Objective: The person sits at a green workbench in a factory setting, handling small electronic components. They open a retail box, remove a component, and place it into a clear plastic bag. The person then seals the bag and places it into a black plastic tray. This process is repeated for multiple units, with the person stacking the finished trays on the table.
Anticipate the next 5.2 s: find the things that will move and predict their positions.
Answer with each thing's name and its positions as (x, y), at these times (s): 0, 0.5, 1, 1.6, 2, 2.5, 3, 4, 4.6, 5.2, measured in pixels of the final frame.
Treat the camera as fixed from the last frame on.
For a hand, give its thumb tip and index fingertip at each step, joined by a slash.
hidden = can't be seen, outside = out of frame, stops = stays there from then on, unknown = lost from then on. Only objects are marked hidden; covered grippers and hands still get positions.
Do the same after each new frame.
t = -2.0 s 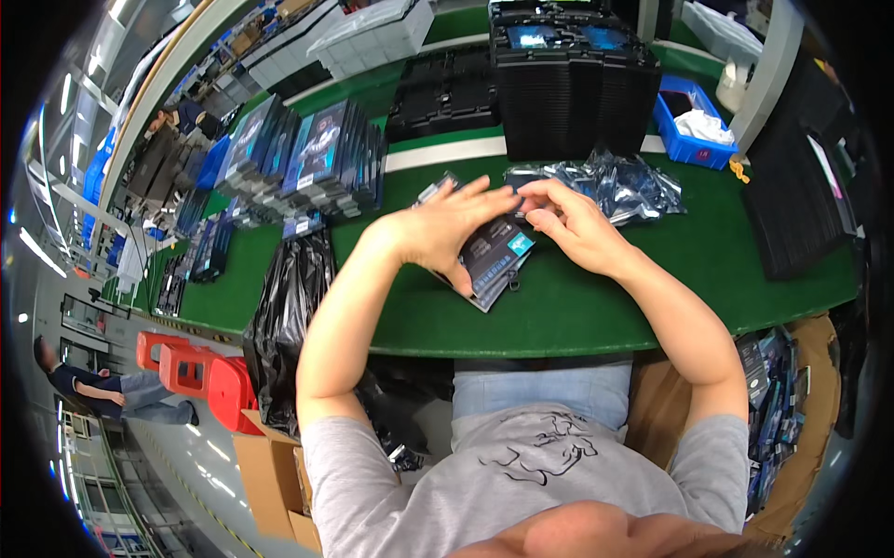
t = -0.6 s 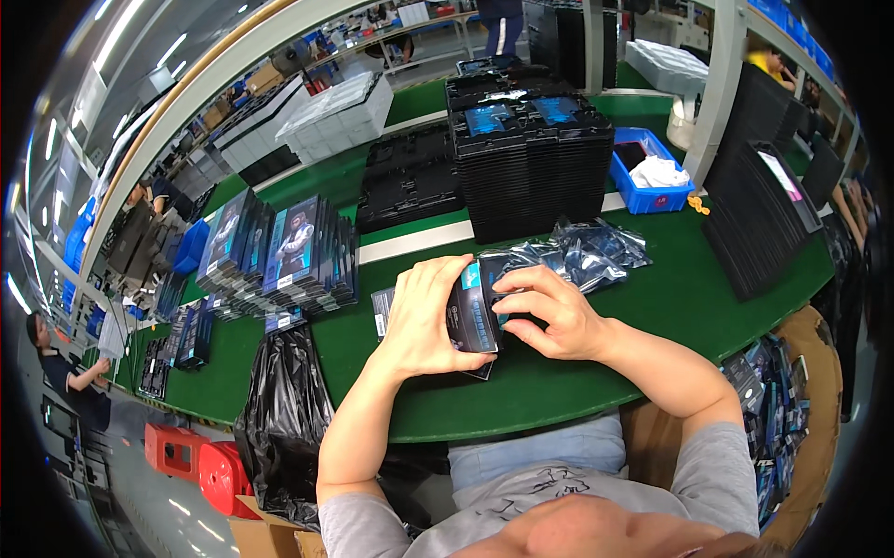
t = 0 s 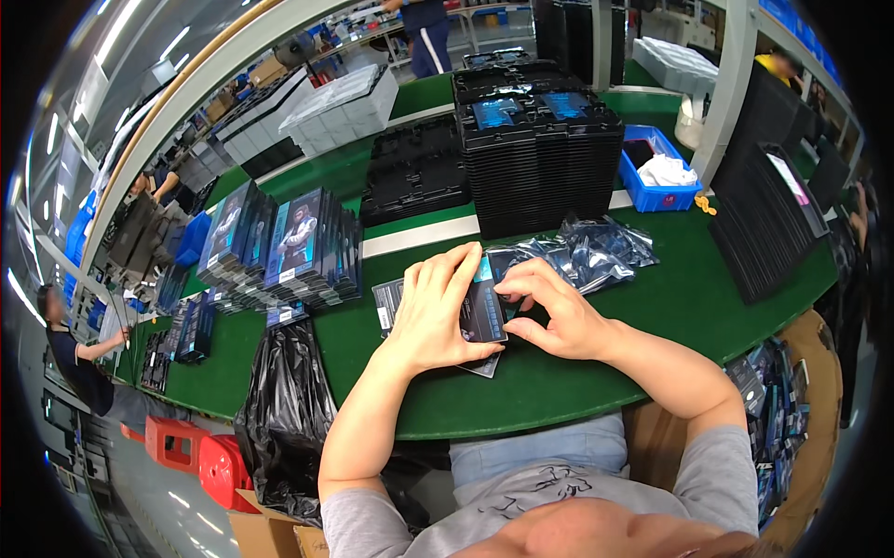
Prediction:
black and teal retail box: (444, 307) (453, 305) (457, 308) (457, 311) (460, 310) (464, 317) (466, 325) (459, 331) stops
left hand: (491, 346)/(482, 246) (496, 341)/(491, 253) (492, 344)/(504, 261) (487, 342)/(489, 255) (486, 343)/(492, 257) (494, 350)/(500, 265) (500, 360)/(510, 271) (472, 393)/(473, 258) (475, 414)/(494, 275) (478, 400)/(474, 262)
right hand: (512, 328)/(500, 290) (508, 319)/(503, 275) (507, 324)/(498, 274) (500, 303)/(484, 275) (507, 316)/(484, 279) (503, 320)/(487, 280) (506, 310)/(495, 277) (497, 360)/(483, 346) (503, 374)/(508, 366) (496, 357)/(489, 337)

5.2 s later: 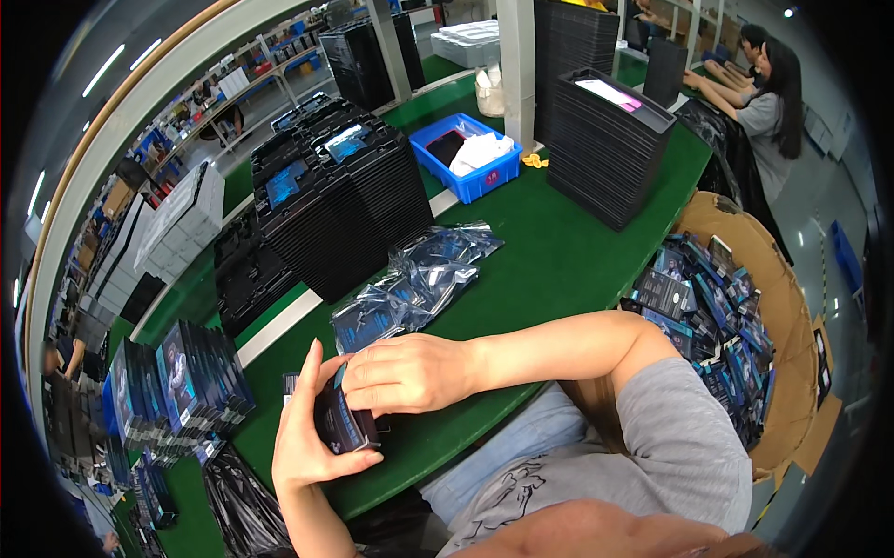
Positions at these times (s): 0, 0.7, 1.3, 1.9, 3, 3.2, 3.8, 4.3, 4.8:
black and teal retail box: (337, 409) (345, 416) (337, 414) (332, 392) (331, 391) (332, 392) (343, 396) stops
left hand: (384, 459)/(315, 338) (392, 483)/(335, 349) (379, 478)/(317, 346) (374, 423)/(301, 334) (357, 407)/(315, 343) (359, 407)/(316, 341) (374, 417)/(346, 343) (373, 415)/(357, 347) (370, 412)/(341, 342)
right hand: (378, 414)/(358, 401) (388, 433)/(394, 422) (382, 440)/(350, 422) (377, 400)/(350, 380) (347, 373)/(340, 371) (348, 377)/(344, 370) (368, 371)/(345, 352) (363, 364)/(353, 342) (355, 363)/(345, 337)

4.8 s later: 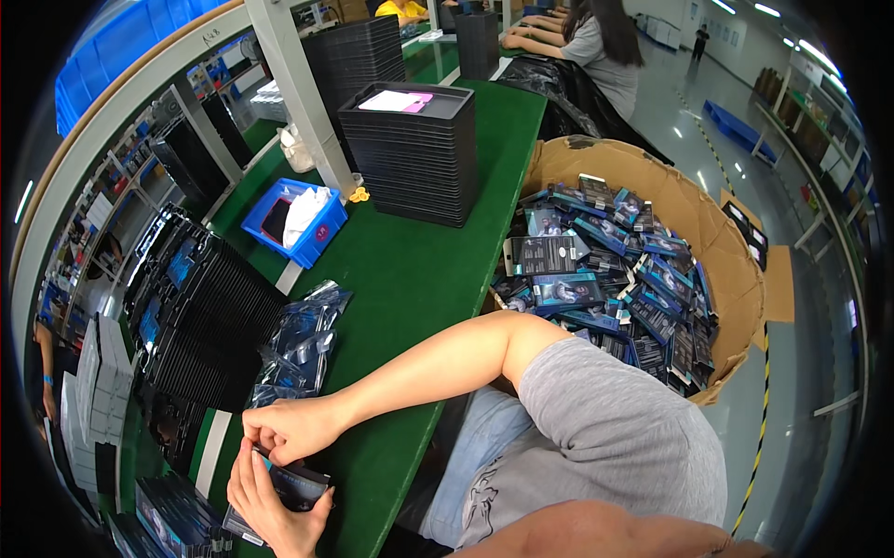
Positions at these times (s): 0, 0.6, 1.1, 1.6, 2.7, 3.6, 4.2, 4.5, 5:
left hand: (317, 494)/(250, 449) (321, 485)/(250, 452) (330, 476)/(249, 448) (340, 486)/(271, 444) (323, 484)/(243, 449) stops
right hand: (277, 459)/(259, 440) (267, 453)/(269, 444) (264, 448)/(271, 444) (280, 444)/(262, 438) (294, 229)/(294, 226) (303, 222)/(286, 229) (299, 216)/(284, 220) (300, 211)/(291, 216) (299, 205)/(291, 208)

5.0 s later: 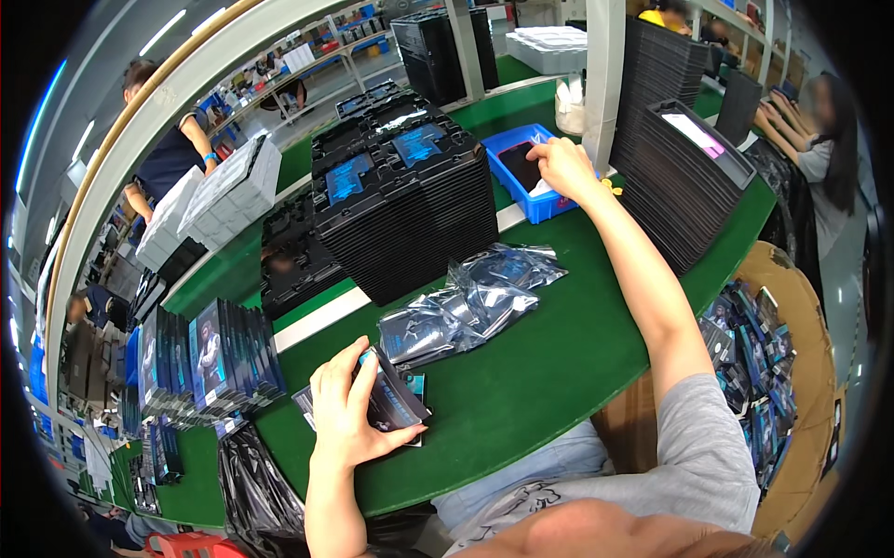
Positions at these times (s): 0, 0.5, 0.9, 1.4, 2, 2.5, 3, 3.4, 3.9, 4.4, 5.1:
left hand: (418, 422)/(376, 353) (418, 423)/(376, 353) (418, 424)/(377, 352) (419, 424)/(378, 355) (420, 424)/(378, 355) (415, 415)/(362, 352) (420, 420)/(369, 342) (427, 424)/(395, 354) (441, 416)/(403, 349) (432, 400)/(361, 340) (430, 394)/(385, 334)
right hand: (543, 159)/(532, 156) (551, 170)/(541, 176) (558, 171)/(542, 176) (556, 169)/(538, 170) (557, 164)/(538, 164) (550, 110)/(546, 94) (410, 395)/(380, 337) (405, 370)/(393, 339) (417, 353)/(409, 350) (434, 311)/(433, 335) (436, 345)/(428, 339)

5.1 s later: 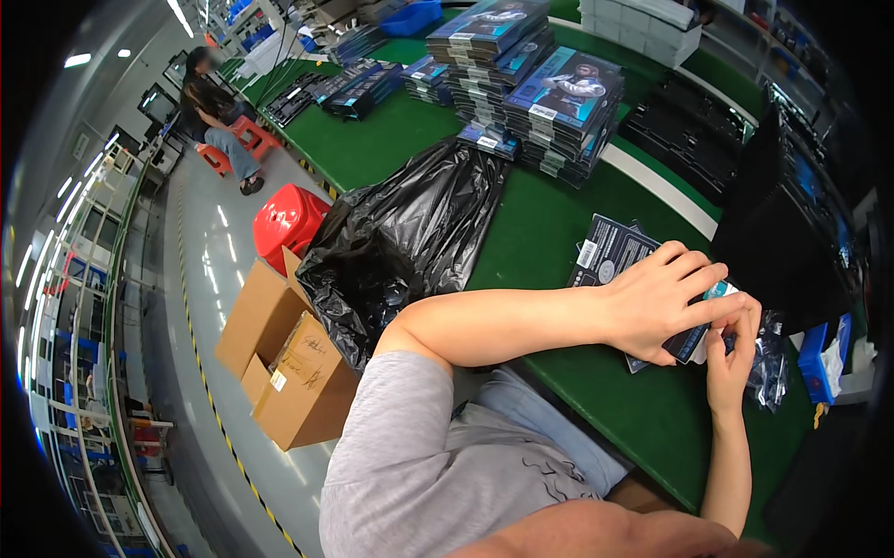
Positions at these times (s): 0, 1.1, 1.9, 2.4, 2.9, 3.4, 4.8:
black and teal retail box: (654, 286) (654, 297) (648, 274) (626, 236) (637, 242) (643, 284) hidden
black plastic insert tray with pink and white packets: hidden hidden (720, 308) (700, 270) (718, 272) (703, 354) (755, 466)
component in a silvery anti-static bag: hidden hidden (693, 313) (764, 306) (715, 323) (706, 296) (706, 296)
left hand: (671, 352)/(742, 299) (654, 368)/(742, 329) (656, 336)/(737, 289) (645, 293)/(708, 220) (650, 293)/(712, 212) (631, 352)/(722, 290) (668, 328)/(713, 261)
right hand: (713, 334)/(716, 324) (708, 350)/(728, 323) (705, 340)/(722, 343) (795, 349)/(789, 351) (738, 334)/(748, 332) (666, 380)/(717, 313) (773, 511)/(825, 443)

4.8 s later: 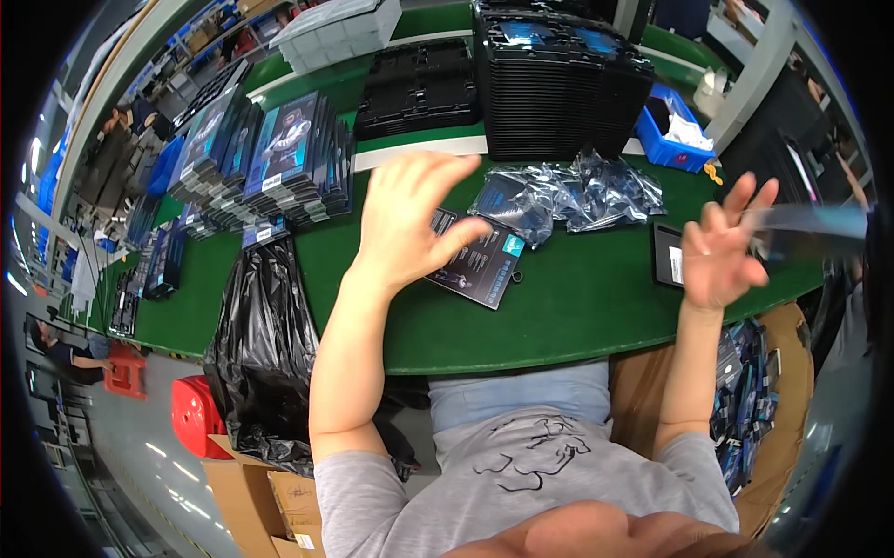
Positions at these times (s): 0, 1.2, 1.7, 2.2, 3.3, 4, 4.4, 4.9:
black and teal retail box: (464, 257) (449, 246) (460, 216) (454, 228) (458, 242) (459, 246) (468, 265) (471, 278)
component in a silvery anti-static bag: (514, 201) (514, 187) (536, 177) stops
left hand: (488, 249)/(473, 169) (453, 309)/(469, 190) (478, 274)/(464, 166) (497, 277)/(496, 162) (505, 284)/(514, 179) (501, 296)/(509, 187) (492, 336)/(514, 213) (481, 354)/(524, 232)
right hand: (740, 269)/(731, 181) (520, 229)/(512, 200) (537, 208)/(527, 184) (520, 240)/(507, 210) (515, 232)/(525, 240) (526, 243)/(523, 225) (525, 283)/(517, 263) (522, 307)/(517, 294)

